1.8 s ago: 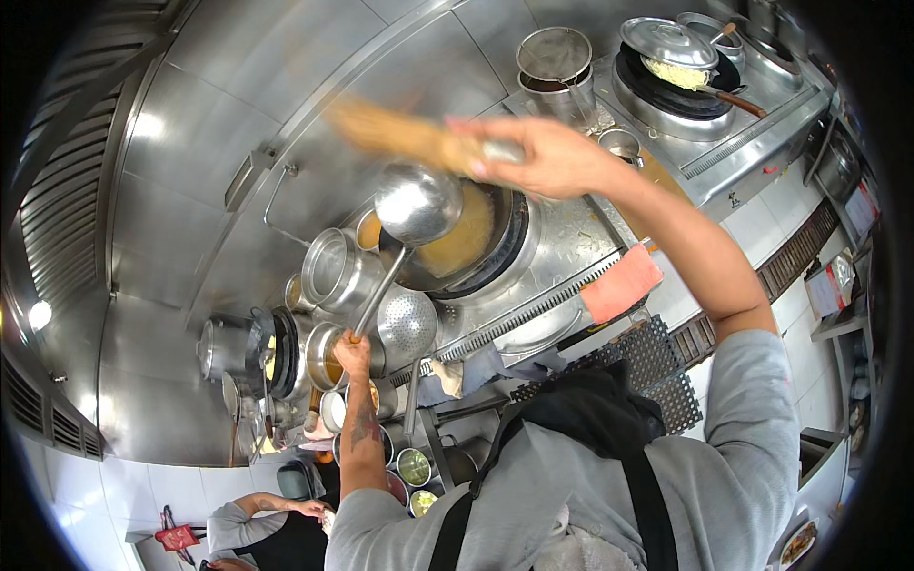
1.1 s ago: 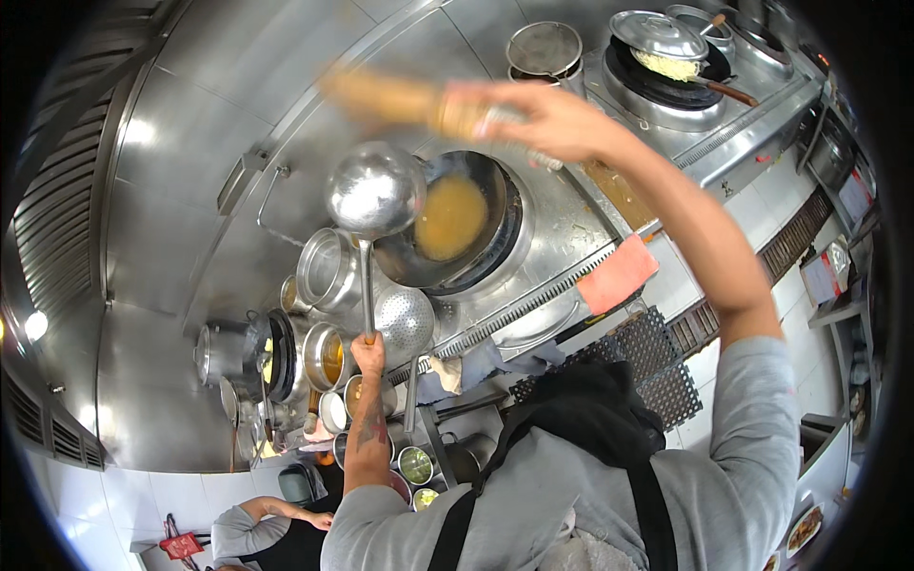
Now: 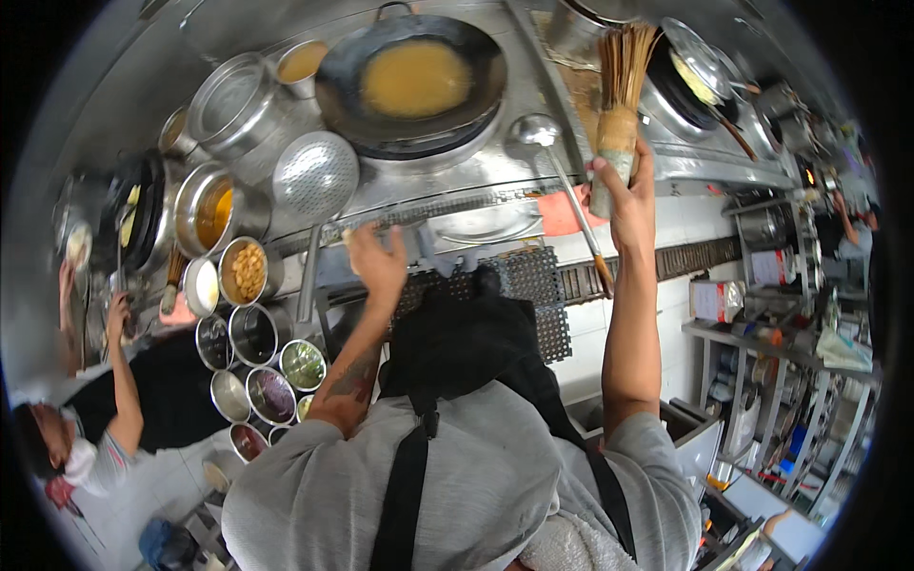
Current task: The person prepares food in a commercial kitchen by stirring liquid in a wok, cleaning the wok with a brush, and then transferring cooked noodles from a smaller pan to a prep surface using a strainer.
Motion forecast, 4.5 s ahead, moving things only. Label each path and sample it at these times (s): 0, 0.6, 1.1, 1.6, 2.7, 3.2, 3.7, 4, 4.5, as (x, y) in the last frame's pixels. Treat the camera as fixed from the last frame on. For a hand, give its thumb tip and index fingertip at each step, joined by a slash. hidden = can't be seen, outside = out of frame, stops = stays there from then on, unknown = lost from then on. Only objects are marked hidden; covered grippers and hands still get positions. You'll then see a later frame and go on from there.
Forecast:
bamboo wok brush: (618, 121) (464, 104) (418, 123) (377, 57) (377, 104) (363, 109) (511, 99) (425, 106) (391, 178)
large black wok: (411, 83) (411, 83) (402, 75) (402, 74) (395, 78) (388, 74) (372, 86) (376, 72) (376, 78)
small beige cloth: (353, 234) (376, 235) (403, 152) (394, 147) (371, 148) (348, 140) (287, 123) (287, 97) (277, 122)
left hand: (398, 227)/(380, 226) (374, 223)/(382, 218) (419, 135)/(422, 139) (408, 136)/(411, 139) (390, 144)/(386, 144) (362, 137)/(362, 138) (301, 117)/(301, 124) (307, 102)/(304, 107) (295, 137)/(279, 133)
right hand: (597, 163)/(621, 137) (494, 108)/(474, 90) (432, 91)/(425, 88) (386, 66)/(389, 67) (400, 107)/(396, 101) (386, 110)/(389, 108) (538, 112)/(540, 111) (462, 134)/(461, 130) (446, 197)/(442, 175)

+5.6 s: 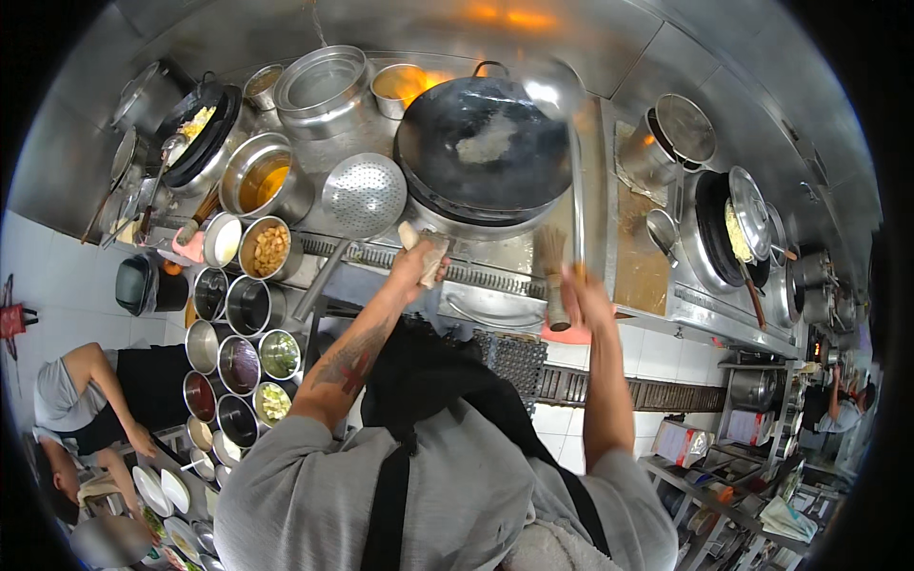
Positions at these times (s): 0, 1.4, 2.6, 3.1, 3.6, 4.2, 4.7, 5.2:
long steel ladle: (577, 207) (356, 74) (341, 73) (353, 84) (585, 141) (520, 86) (326, 75) (407, 70)
small beige cloth: (423, 253) (292, 289) (293, 288) (323, 287) (486, 217) (416, 264) (310, 303) (356, 285)
left hand: (431, 238)/(441, 246) (294, 290)/(313, 272) (290, 291)/(308, 272) (319, 288)/(338, 270) (493, 200)/(501, 205) (432, 244)/(440, 254) (307, 302)/(317, 285) (357, 284)/(374, 271)
right hand: (563, 267)/(564, 276) (368, 97)/(373, 96) (355, 91)/(359, 91) (368, 88)/(361, 95) (594, 151)/(603, 157) (533, 125)/(545, 130) (326, 97)/(331, 98) (428, 74)/(418, 82)

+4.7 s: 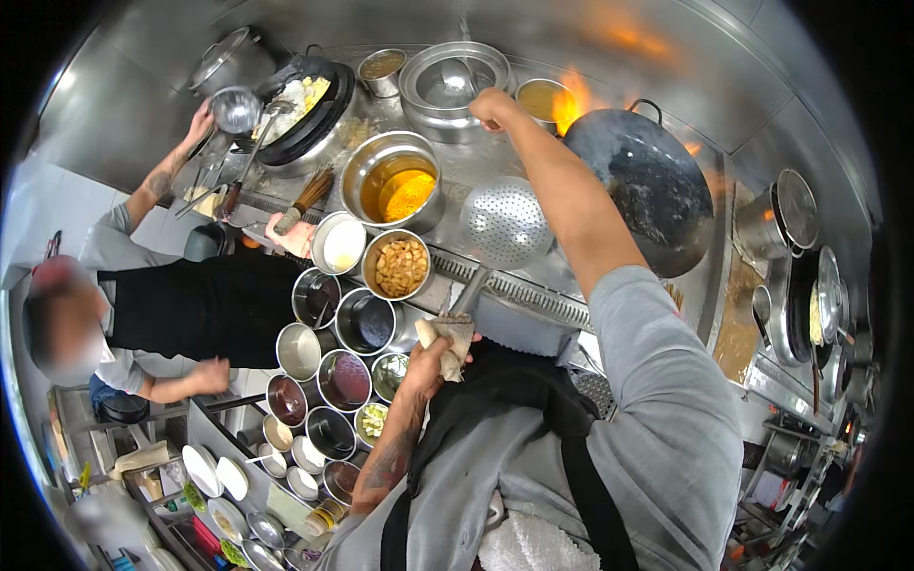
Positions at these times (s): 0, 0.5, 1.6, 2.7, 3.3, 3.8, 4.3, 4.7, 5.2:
bamboo wok brush: (673, 297) hidden (670, 338) (628, 199) (623, 167) (634, 214) (591, 197) (621, 242) (659, 227)
long steel ladle: (476, 86) (598, 117) (684, 359) stops
large black wok: (636, 190) (636, 190) (650, 207) (636, 197) (639, 199) (627, 196) stops
small beige cloth: (448, 343) (503, 332) (621, 280) (598, 261) (603, 256) (581, 246) (581, 246) (576, 248) (585, 248)
left hand: (448, 343)/(456, 323) (508, 333)/(521, 318) (630, 266)/(637, 278) (612, 262)/(614, 263) (617, 258)/(620, 262) (600, 248)/(601, 251) stops
right hand: (469, 109)/(474, 110) (616, 127)/(602, 132) (667, 367)/(680, 357) (646, 198)/(651, 191) (635, 190)/(642, 185) (651, 201)/(656, 195) (613, 207)/(614, 195) (638, 254)/(632, 236) (668, 242)/(668, 232)

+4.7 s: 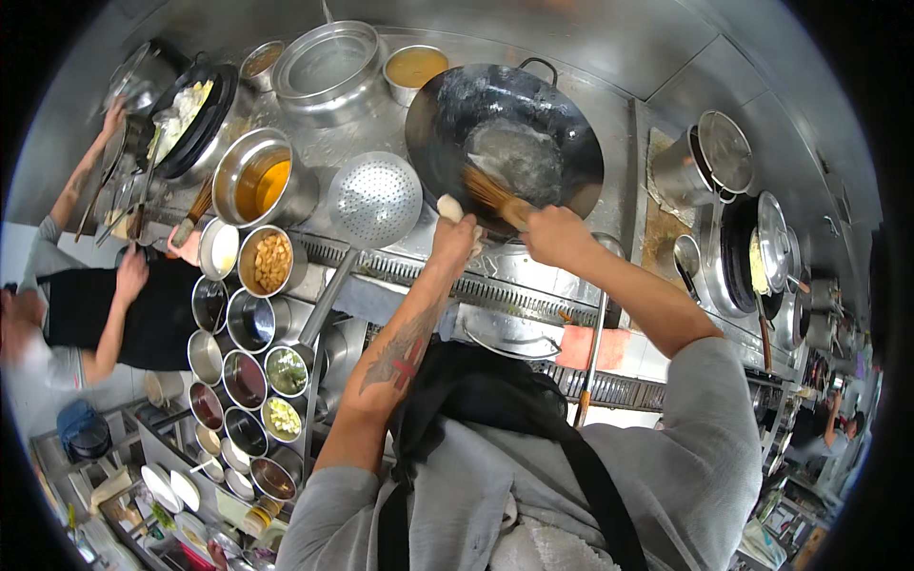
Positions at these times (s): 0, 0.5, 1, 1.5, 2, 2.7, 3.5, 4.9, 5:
bamboo wok brush: (507, 206) (556, 186) (574, 188) (571, 227) (510, 192) (624, 280) (584, 320) stops
large black wok: (504, 148) (509, 148) (513, 147) (467, 145) (530, 149) (513, 177) (524, 156) stops
small beige cloth: (454, 214) (465, 214) (461, 214) (374, 175) (438, 169) (431, 236) (464, 340) (516, 543) (512, 544)
left hand: (477, 216)/(477, 214) (485, 215)/(485, 214) (481, 215)/(481, 217) (401, 176)/(398, 182) (439, 183)/(418, 157) (442, 214)/(444, 218) (483, 334)/(479, 327) (522, 534)/(515, 533) (518, 535)/(511, 534)
right hand: (526, 217)/(520, 198) (567, 203)/(569, 192) (577, 203)/(568, 178) (581, 254)/(580, 241) (519, 237)/(525, 223) (620, 305)/(628, 289) (468, 344)/(471, 337) (371, 506)/(369, 484) (370, 507)/(370, 487)

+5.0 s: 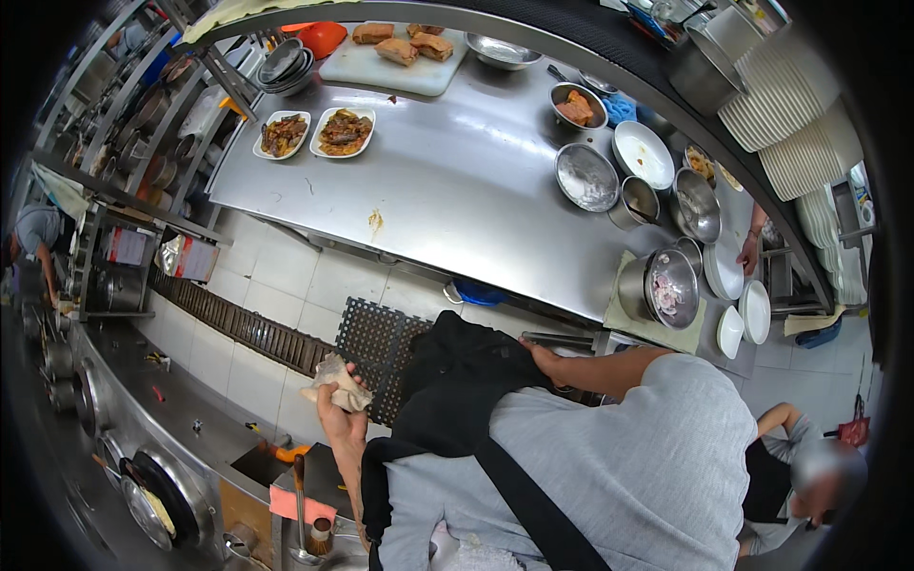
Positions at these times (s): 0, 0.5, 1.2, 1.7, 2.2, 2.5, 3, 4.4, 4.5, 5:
bamboo wok brush: (320, 535) (320, 535) (318, 538) outside outside outside outside outside outside outside
small beige cloth: (338, 384) (339, 449) (459, 550) (462, 564) stops
left hand: (332, 384)/(341, 364) (339, 446)/(330, 426) (450, 544)/(467, 536) outside outside outside outside stops
right hand: (519, 339)/(516, 353) (354, 355)/(351, 338) (327, 519)/(307, 521) outside outside outside outside outside outside outside

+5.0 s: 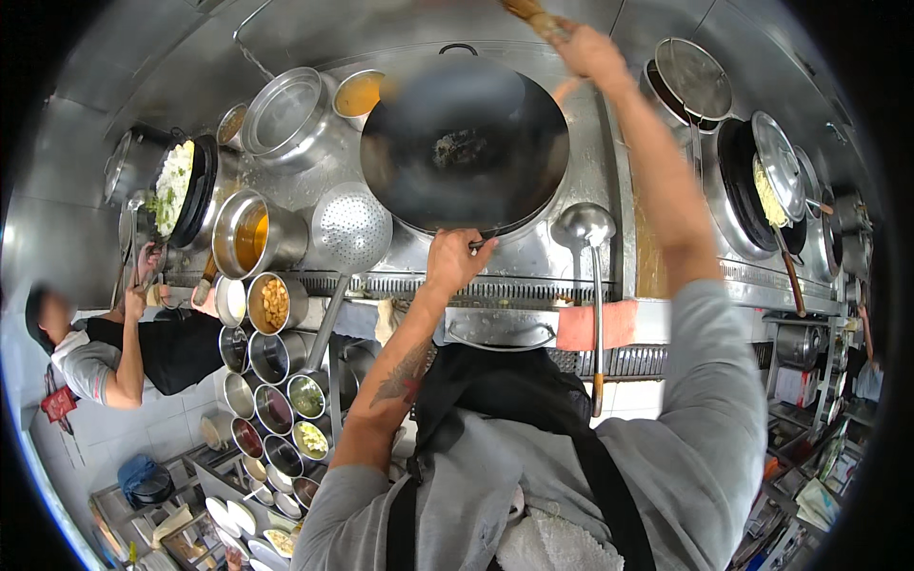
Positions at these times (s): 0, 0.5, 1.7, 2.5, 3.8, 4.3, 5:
bamboo wok brush: (544, 24) (598, 69) (569, 27) (634, 254) (576, 300) stops
long steel ladle: (597, 300) (597, 300) (597, 300) (597, 300) (597, 300) (593, 308) (717, 181)
large black wok: (464, 147) (466, 146) (452, 152) (455, 149) (503, 151) stops
round mesh strainer: (694, 79) (694, 79) (694, 79) (694, 79) (694, 79) (684, 51) (599, 44)
left hand: (499, 239)/(480, 242) (497, 239)/(483, 229) (496, 243)/(481, 240) (503, 232)/(491, 228) (670, 265)/(646, 218) (691, 133)/(694, 134) (551, 143)/(550, 136)
right hand: (554, 42)/(567, 34) (595, 90)/(608, 94) (560, 62)/(586, 59) (633, 279)/(649, 259) (606, 393)/(617, 381) (579, 381)/(587, 373) (707, 234)/(704, 206)

